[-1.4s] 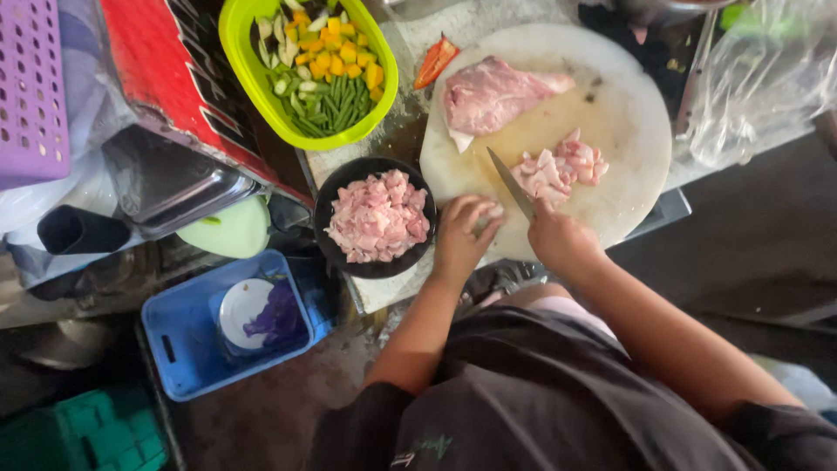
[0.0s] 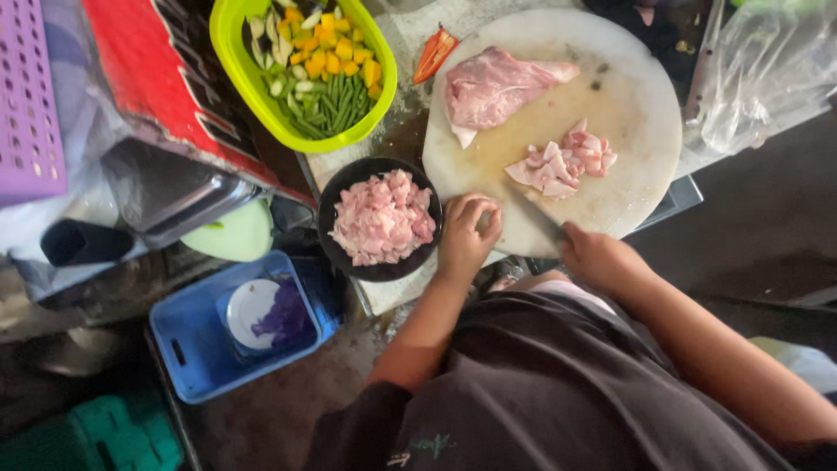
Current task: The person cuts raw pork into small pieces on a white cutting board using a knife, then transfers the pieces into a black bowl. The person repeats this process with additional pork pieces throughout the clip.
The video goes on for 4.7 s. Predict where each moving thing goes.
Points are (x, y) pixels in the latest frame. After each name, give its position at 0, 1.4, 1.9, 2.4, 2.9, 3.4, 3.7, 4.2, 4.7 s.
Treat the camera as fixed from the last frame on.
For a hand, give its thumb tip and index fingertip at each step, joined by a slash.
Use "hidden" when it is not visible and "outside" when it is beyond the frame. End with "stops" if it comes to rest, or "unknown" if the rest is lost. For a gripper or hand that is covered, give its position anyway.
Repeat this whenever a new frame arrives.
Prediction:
kitchen knife with wooden handle: (556, 233) (493, 200) (497, 202) (524, 227) (595, 216) (641, 195) (668, 171) (611, 116) (611, 116)
handful of diced pork: (564, 161) (564, 161) (564, 161) (564, 161) (564, 161) (584, 148) (549, 166) (525, 171) (452, 173)
small fatty pork scrap: (487, 209) (483, 209) (495, 214) (508, 207) (519, 199) hidden hidden hidden hidden
left hand: (499, 213)/(494, 209) (497, 216)/(489, 206) (504, 223)/(497, 210) (509, 221)/(501, 210) (528, 204)/(497, 163) (625, 186)/(617, 147) (562, 170)/(551, 161) (548, 203)/(520, 137) (480, 195)/(452, 146)
right hand: (565, 243)/(571, 242) (509, 221)/(516, 208) (509, 227)/(515, 212) (531, 251)/(538, 231) (608, 232)/(616, 219) (654, 206)/(668, 177) (688, 183)/(695, 164) (560, 183)/(547, 139) (481, 186)/(443, 153)

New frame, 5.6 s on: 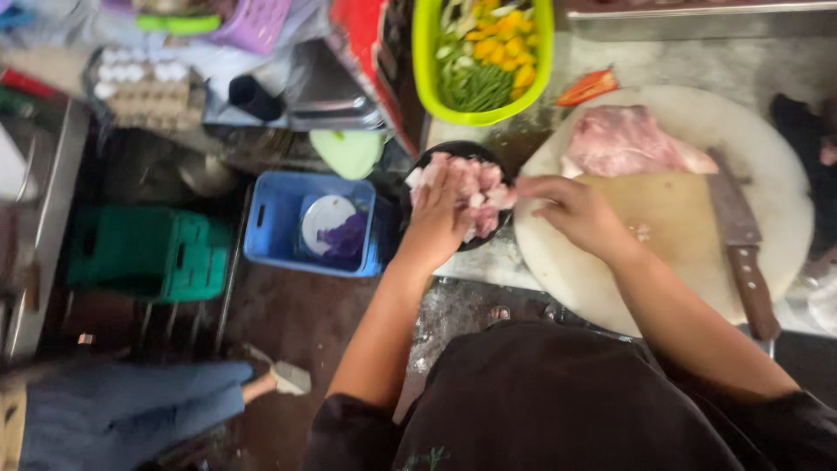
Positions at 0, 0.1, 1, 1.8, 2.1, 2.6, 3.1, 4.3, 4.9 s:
kitchen knife with wooden handle: (740, 237) (740, 237) (747, 241) (731, 232) (731, 235) (728, 235) (731, 234) (645, 252) (654, 279)
large raw pork slab: (625, 144) (625, 144) (675, 183) (685, 243) (663, 255) (647, 247) (646, 225) (632, 200) (635, 205)
left hand: (471, 208)/(458, 161) (467, 202)/(458, 160) (640, 196)/(652, 176) (638, 285)/(661, 267) (632, 240)/(679, 218) (597, 261)/(624, 251) (597, 215)/(576, 173) (627, 239)/(618, 212) (620, 235)/(614, 220)
right hand: (543, 212)/(528, 192) (604, 219)/(593, 208) (746, 286)/(771, 261) (742, 280)/(770, 256) (735, 280)/(763, 257) (730, 279)/(756, 257) (730, 278)/(755, 257) (655, 281)/(669, 269) (662, 312)/(680, 306)

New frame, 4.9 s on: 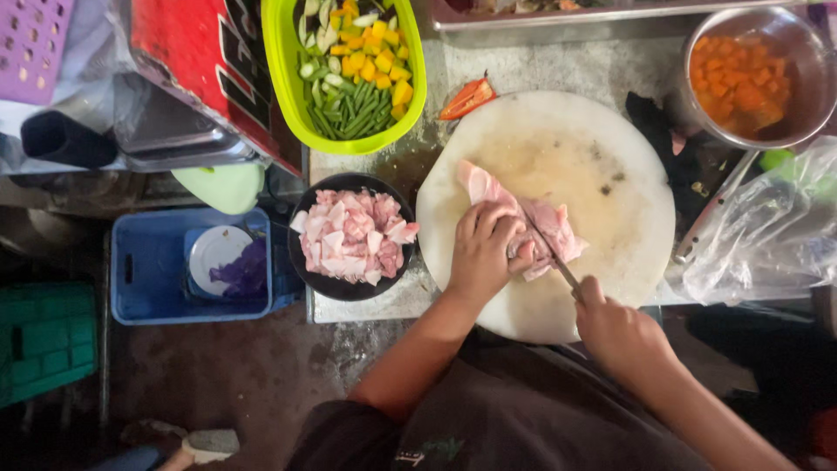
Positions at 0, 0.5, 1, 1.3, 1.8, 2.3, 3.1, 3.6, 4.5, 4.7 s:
kitchen knife with wooden handle: (564, 271) (573, 253) (551, 269) (542, 239) (560, 267) (568, 268) (673, 275) (687, 272) (644, 275) (648, 279)
large raw pork slab: (530, 229) (525, 230) (531, 234) (524, 222) (517, 228) (513, 226) (488, 233) stops
raw pork chunk with skin: hidden hidden hidden hidden (584, 223) (584, 223) (575, 212) (567, 208) (610, 261) (611, 260)
left hand: (525, 242)/(517, 230) (517, 251)/(503, 248) (543, 266)/(532, 236) (538, 257)/(523, 245) (533, 256)/(521, 251) (533, 262)/(524, 251) (553, 208)/(561, 196) (549, 204)/(527, 186) (583, 255)/(599, 245) (575, 270)/(595, 252)
right hand: (576, 305)/(590, 294) (587, 278)/(589, 271) (559, 300)/(569, 294) (551, 271)/(561, 253) (573, 302)/(580, 292) (579, 302)/(587, 286) (680, 298)/(671, 299) (692, 293)/(683, 289) (652, 295)/(643, 285) (655, 297)/(659, 282)

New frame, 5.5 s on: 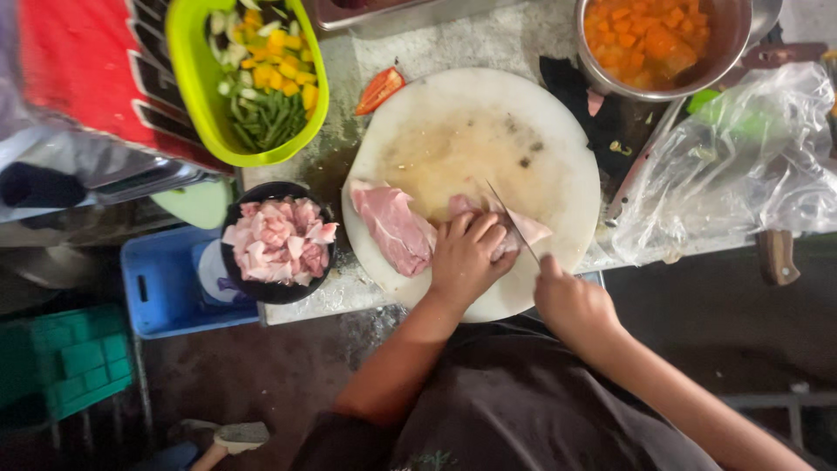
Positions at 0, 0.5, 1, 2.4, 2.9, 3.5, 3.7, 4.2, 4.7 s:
kitchen knife with wooden handle: (531, 251) (526, 241) (521, 232) (566, 234) (552, 213) (570, 254) (550, 220) (558, 218) (556, 235)
raw pork chunk with skin: (494, 224) (483, 218) (477, 219) (453, 193) stops
small pork strip: hidden hidden (524, 226) (542, 224) (543, 217) (547, 231) (547, 220) (550, 216) (557, 214)
left hand: (510, 253)/(501, 233) (507, 251)/(500, 239) (501, 260)/(500, 240) (540, 232)/(538, 229) (534, 236)/(537, 231) (540, 235)/(537, 229) (536, 234)/(533, 233) (534, 231)/(539, 219) (534, 227)/(527, 229)
right hand: (539, 278)/(552, 269) (536, 281)/(542, 276) (542, 272)/(553, 249) (576, 255)/(588, 251) (566, 243)/(575, 238) (576, 275)/(591, 268) (562, 245)/(569, 229) (573, 246)/(583, 238) (564, 257)/(574, 242)

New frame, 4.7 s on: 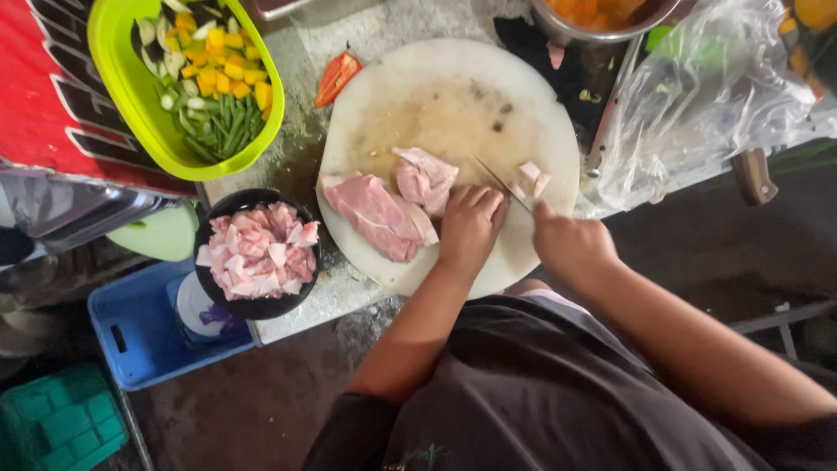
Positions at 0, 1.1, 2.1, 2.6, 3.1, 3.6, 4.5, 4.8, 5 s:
kitchen knife with wooden handle: (526, 207) (553, 225) (531, 196) (533, 197) (526, 196) (552, 187) (558, 191) (526, 201) (551, 203)
raw pork chunk with skin: (424, 178) (424, 178) (421, 191) (485, 159) (453, 189) (512, 165) (502, 186) (511, 189) (508, 199)
left hand: (504, 202)/(498, 205) (521, 186)/(523, 163) (408, 213)/(399, 175) (486, 178)/(470, 137) (446, 202)/(421, 170) (491, 160)/(482, 143) (512, 201)/(493, 183) (510, 204)/(498, 192) (507, 202)/(494, 191)
right hand: (537, 226)/(544, 210) (555, 235)/(559, 241) (519, 194)/(524, 196) (521, 204)/(527, 209) (517, 197)/(526, 201) (542, 188)/(542, 191) (549, 206)/(548, 196) (546, 220)/(541, 194) (563, 222)/(560, 199)

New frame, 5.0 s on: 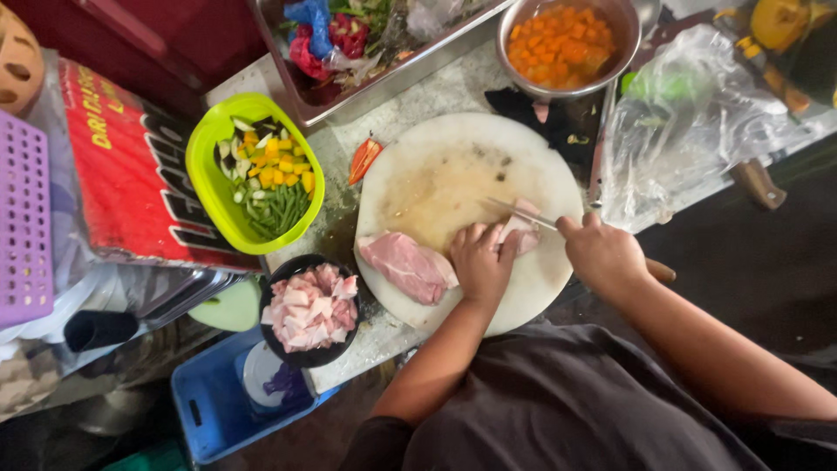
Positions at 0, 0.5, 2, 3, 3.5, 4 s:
kitchen knife with wooden handle: (560, 228) (534, 236) (602, 227) (556, 219) (535, 241) (530, 242)
raw pork chunk with skin: (519, 229) (516, 228) (513, 193) (506, 208) (504, 214) (504, 216)
left hand: (517, 231)/(505, 222) (511, 234)/(501, 226) (488, 188)/(453, 167) (504, 235)/(509, 216) (502, 236)/(499, 220) (499, 238)/(496, 225)
right hand: (573, 244)/(568, 223) (563, 249)/(551, 225) (594, 237)/(606, 230) (569, 236)/(578, 224) (545, 258)/(550, 240) (544, 264)/(548, 236)

